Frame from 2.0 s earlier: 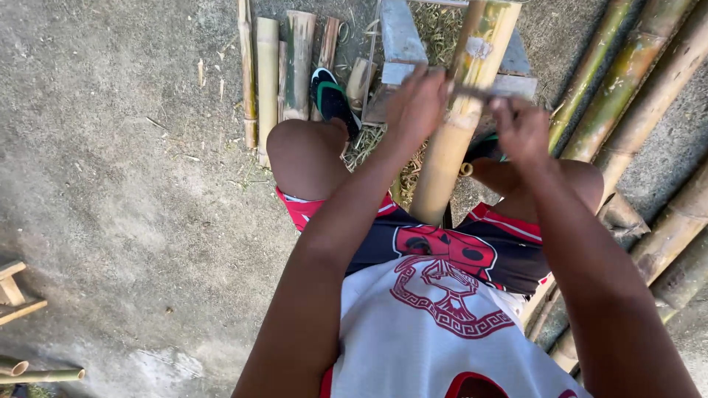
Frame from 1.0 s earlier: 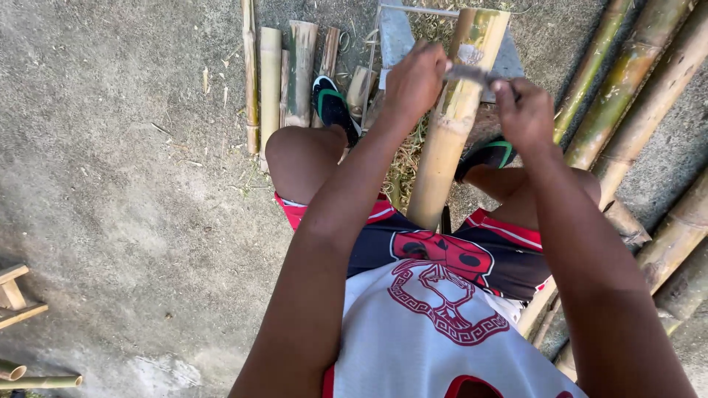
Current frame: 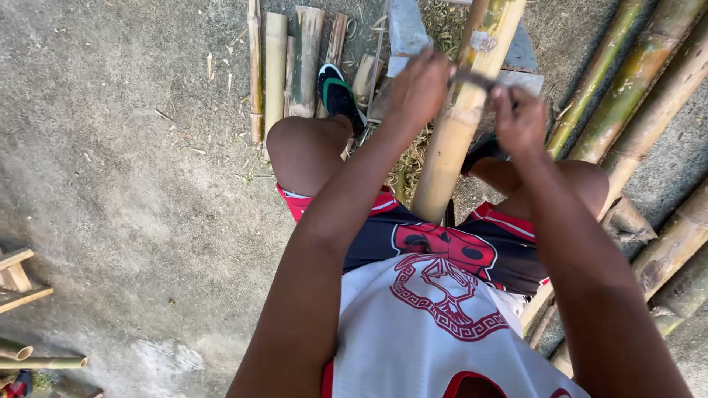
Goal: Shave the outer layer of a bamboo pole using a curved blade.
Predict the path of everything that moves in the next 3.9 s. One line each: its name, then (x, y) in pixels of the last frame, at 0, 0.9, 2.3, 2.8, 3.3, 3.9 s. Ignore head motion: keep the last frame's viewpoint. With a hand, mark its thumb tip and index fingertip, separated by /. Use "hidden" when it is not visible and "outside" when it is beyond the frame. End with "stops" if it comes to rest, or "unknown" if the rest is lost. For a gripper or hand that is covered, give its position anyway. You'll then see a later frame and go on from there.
curved metal blade with dark handle: (476, 80) (499, 16) (489, 44) outside (473, 79) outside
left hand: (450, 70)/(443, 69) (465, 6)/(461, 7) (455, 38)/(452, 43) outside (443, 66)/(438, 71) outside
right hand: (496, 89)/(499, 111) (518, 27)/(520, 53) (511, 55)/(514, 74) (523, 3)/(528, 27) (496, 81)/(505, 93) outside/(542, 18)

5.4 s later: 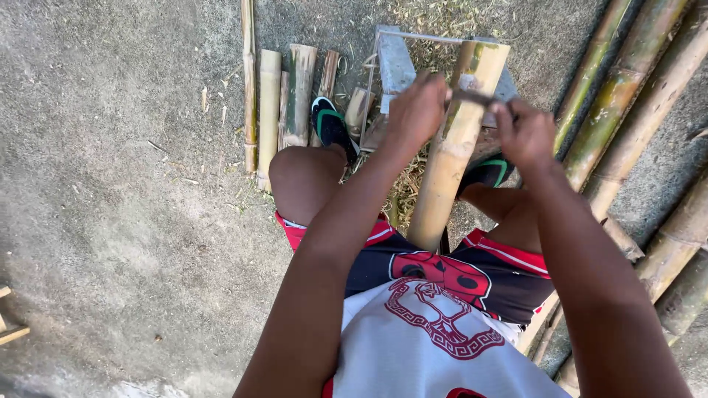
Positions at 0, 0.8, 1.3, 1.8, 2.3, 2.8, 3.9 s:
curved metal blade with dark handle: (473, 98) (460, 139) (473, 85) (481, 25) (484, 34) (481, 50) (482, 37)
left hand: (442, 94)/(438, 94) (429, 135)/(428, 126) (452, 59)/(446, 50) (458, 2)/(460, 17) (462, 5)/(465, 16) (457, 12)/(460, 20) (465, 13)/(464, 24)
right hand: (497, 107)/(501, 113) (484, 144)/(488, 141) (513, 100)/(511, 93) (530, 54)/(523, 49) (526, 67)/(518, 55) (514, 77)/(507, 68) (520, 67)/(515, 65)

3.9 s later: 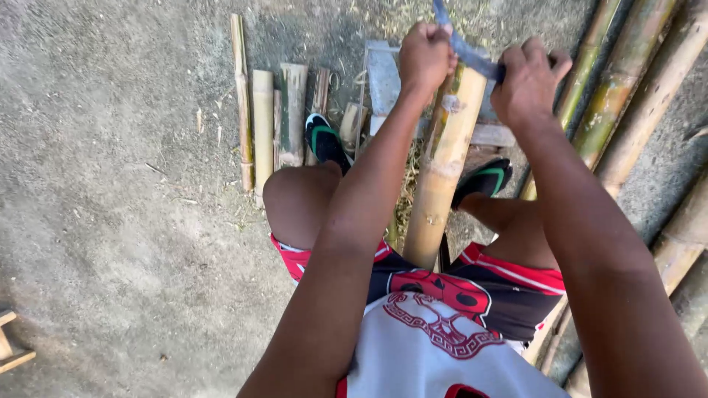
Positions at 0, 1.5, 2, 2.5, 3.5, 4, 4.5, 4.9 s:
curved metal blade with dark handle: (470, 56) (457, 57) (461, 75) (459, 80) outside (485, 43) (471, 58) (463, 117)
left hand: (451, 34)/(451, 45) (432, 45)/(437, 55) (435, 39)/(437, 52) (432, 54)/(435, 65) (458, 191)/(428, 160) (464, 195)/(428, 163) (447, 55)/(436, 60) (436, 111)/(428, 115)
right hand: (511, 84)/(505, 82) (507, 80)/(506, 75) (511, 80)/(508, 72) (505, 90)/(503, 85) (551, 35)/(567, 19) (523, 57)/(518, 79) (492, 66)/(502, 83) (482, 121)/(493, 133)

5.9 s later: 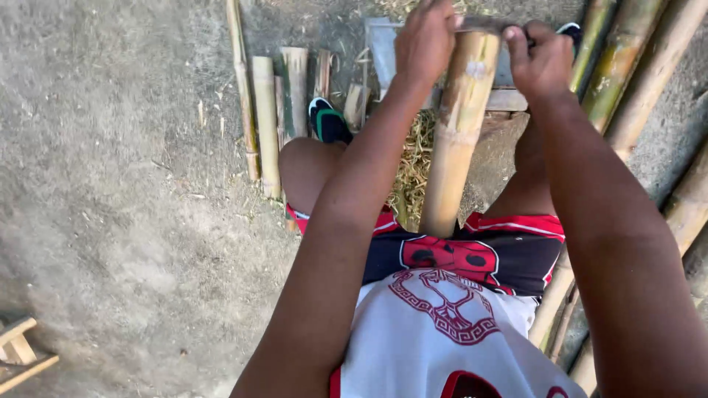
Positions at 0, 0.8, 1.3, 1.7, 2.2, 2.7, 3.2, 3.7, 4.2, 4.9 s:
curved metal blade with dark handle: (481, 24) (472, 125) (477, 82) (462, 163) (479, 73) (463, 171) (493, 40) (478, 117) (489, 54) (486, 43)
left hand: (450, 29)/(448, 28) (444, 124)/(439, 129) (446, 82)/(442, 87) (437, 155)/(431, 161) (454, 67)/(445, 71) (445, 169)/(437, 166) (470, 34)/(463, 22) (454, 119)/(446, 119) (469, 45)/(461, 35) (461, 38)/(454, 37)
right hand: (513, 43)/(520, 60) (497, 133)/(498, 137) (498, 90)/(516, 105) (483, 163)/(490, 168) (502, 84)/(511, 94) (484, 177)/(487, 182) (515, 46)/(524, 59) (500, 123)/(505, 126) (513, 57)/(521, 70) (512, 53)/(525, 68)

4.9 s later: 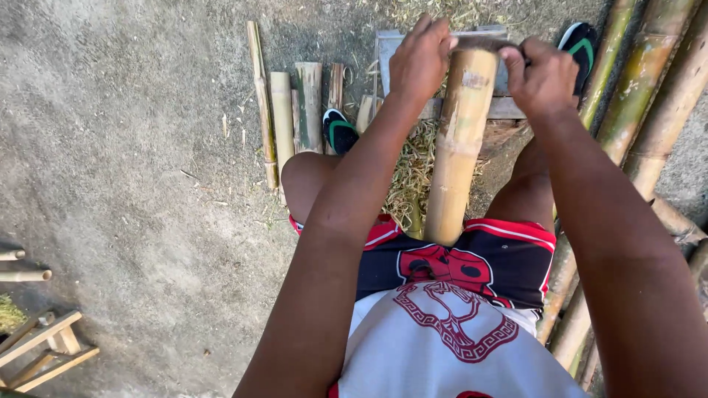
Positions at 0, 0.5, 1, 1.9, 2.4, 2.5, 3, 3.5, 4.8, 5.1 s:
curved metal blade with dark handle: (479, 43) (462, 148) (474, 105) (477, 52) (478, 46) (479, 30) (478, 24) (489, 42) (484, 86) (478, 126)
left hand: (453, 39)/(446, 39) (439, 147)/(430, 150) (442, 98)/(438, 92) (450, 21)/(455, 38) (449, 26)/(456, 44) (450, 6)/(455, 28) outside/(452, 21) (473, 28)/(460, 29) (456, 79)/(450, 79) (453, 121)/(446, 124)
right hand: (506, 53)/(522, 67) (482, 157)/(494, 163) (499, 138)/(502, 119) (535, 61)/(529, 57) (530, 64)/(525, 59) (533, 49)/(526, 43) (530, 45)/(523, 33) (506, 53)/(524, 70) (502, 96)/(521, 98) (493, 137)/(509, 143)

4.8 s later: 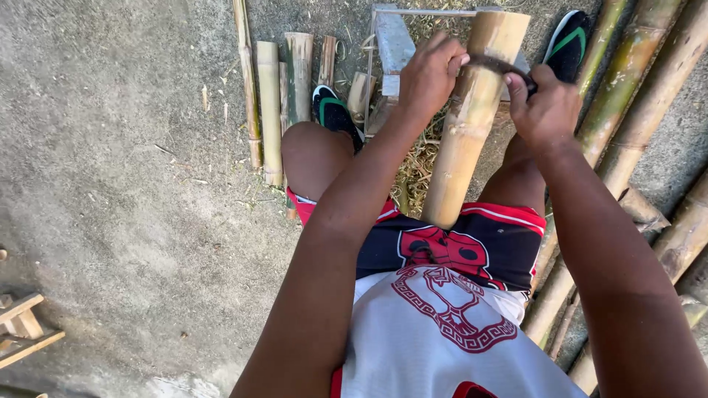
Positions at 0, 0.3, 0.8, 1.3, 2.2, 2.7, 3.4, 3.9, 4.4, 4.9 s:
curved metal blade with dark handle: (492, 64) (483, 106) (481, 88) (467, 134) (494, 59) (474, 148) (486, 62) (492, 7) (494, 5) (486, 48)
left hand: (463, 55)/(458, 55) (458, 100)/(450, 103) (449, 87)/(448, 95) (443, 124)/(437, 128) (464, 53)/(458, 56) (445, 139)/(442, 137) (459, 32)/(461, 44) outside outside (456, 22)/(460, 34)
right hand: (510, 75)/(528, 78) (498, 117)/(512, 125) (500, 104)/(517, 109) (485, 145)/(496, 154) (510, 74)/(522, 89) (483, 174)/(497, 170) (546, 74)/(540, 73) (560, 36)/(553, 24) (563, 26)/(553, 21) (554, 62)/(548, 57)

